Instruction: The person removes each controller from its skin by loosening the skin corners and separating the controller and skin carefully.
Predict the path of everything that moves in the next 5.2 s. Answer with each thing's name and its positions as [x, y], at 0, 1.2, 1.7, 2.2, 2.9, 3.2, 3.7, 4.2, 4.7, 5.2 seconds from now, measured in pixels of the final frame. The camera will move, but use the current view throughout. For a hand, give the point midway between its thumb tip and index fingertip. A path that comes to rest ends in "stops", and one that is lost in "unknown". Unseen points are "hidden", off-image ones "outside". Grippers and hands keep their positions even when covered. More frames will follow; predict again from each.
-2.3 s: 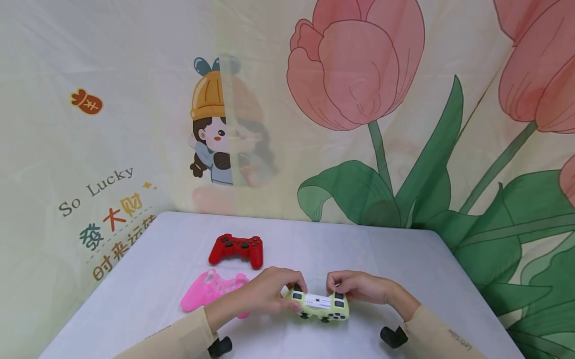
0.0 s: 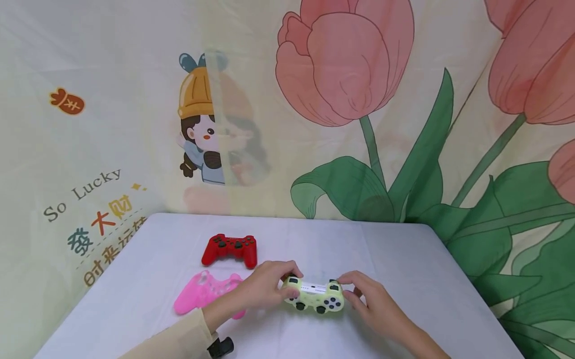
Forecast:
white game controller: [313, 293] [309, 285] [309, 286] [309, 285] [310, 288] [309, 288] [310, 283] [309, 280] stops
light green silicone controller skin: [312, 301] [309, 291] [309, 292] [309, 291] [309, 294] [308, 294] [309, 288] [309, 285] [310, 282] [308, 279]
left hand: [298, 289] [295, 284] [295, 284] [295, 283] [295, 285] [295, 285] [295, 277] [295, 274] [297, 269] [296, 266]
right hand: [339, 290] [325, 277] [324, 280] [324, 280] [326, 283] [326, 283] [334, 279] [337, 279] [338, 278] [336, 272]

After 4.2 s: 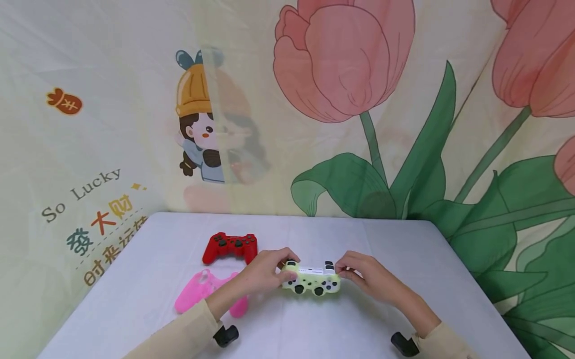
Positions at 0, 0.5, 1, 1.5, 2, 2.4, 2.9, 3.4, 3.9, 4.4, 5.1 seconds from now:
right hand: [338, 278] [338, 276] [337, 271] [337, 271] [339, 270] [341, 271] [343, 279] [346, 288] [343, 287] [337, 269] [316, 266]

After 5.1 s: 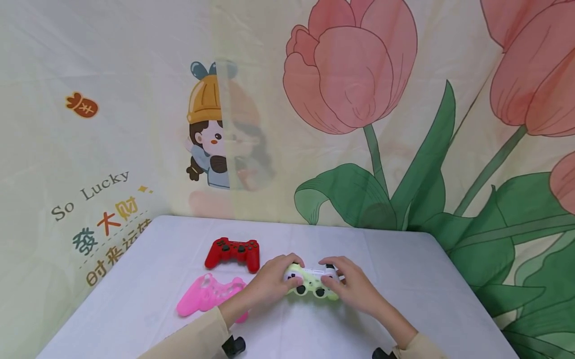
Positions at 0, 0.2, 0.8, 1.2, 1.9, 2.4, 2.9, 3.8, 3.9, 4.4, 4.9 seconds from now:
white game controller: [312, 281] [312, 281] [311, 284] [311, 289] [312, 296] [313, 298] [313, 302] [314, 305] [314, 305] [313, 305] [314, 299]
light green silicone controller skin: [311, 286] [311, 286] [310, 289] [310, 296] [312, 303] [312, 305] [312, 309] [313, 313] [313, 313] [312, 312] [313, 307]
left hand: [301, 276] [301, 276] [301, 279] [302, 284] [300, 299] [296, 299] [299, 295] [295, 297] [295, 297] [294, 296] [290, 289]
right hand: [318, 272] [317, 273] [316, 278] [317, 287] [319, 297] [320, 300] [321, 302] [322, 307] [322, 308] [322, 308] [320, 298]

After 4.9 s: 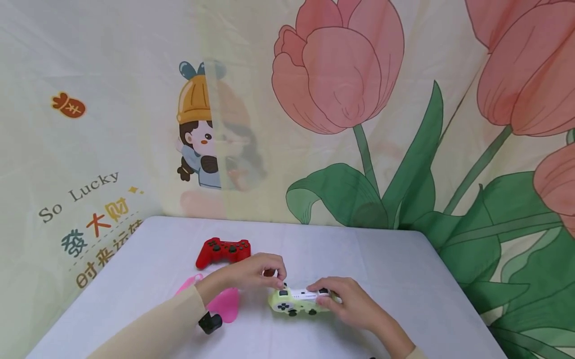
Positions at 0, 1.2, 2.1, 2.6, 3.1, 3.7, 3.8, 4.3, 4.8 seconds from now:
white game controller: [303, 299] [303, 293] [302, 290] stops
light green silicone controller skin: [302, 306] [302, 300] [302, 296] stops
right hand: [309, 297] [308, 289] [307, 286] [306, 282] stops

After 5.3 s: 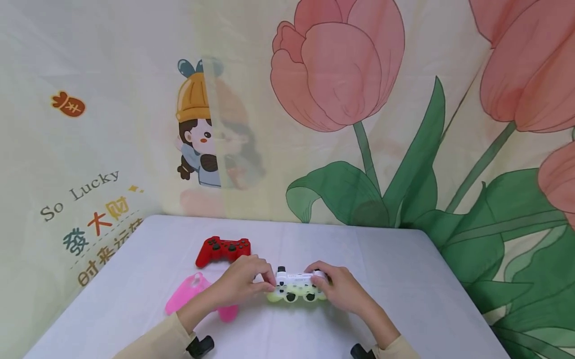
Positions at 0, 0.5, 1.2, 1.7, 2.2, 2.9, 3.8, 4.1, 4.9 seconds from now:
right hand: [305, 279] [305, 278] [308, 272] [307, 270] [308, 270] [313, 271] [313, 281] [314, 286] [306, 295]

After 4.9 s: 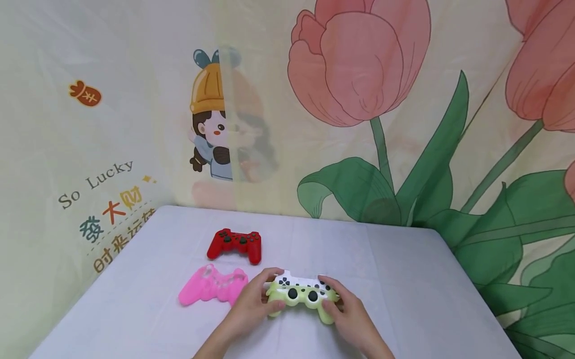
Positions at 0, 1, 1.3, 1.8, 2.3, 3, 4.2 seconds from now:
right hand: [317, 291] [307, 290] [309, 293] [308, 296] [307, 295] [308, 294] [311, 308]

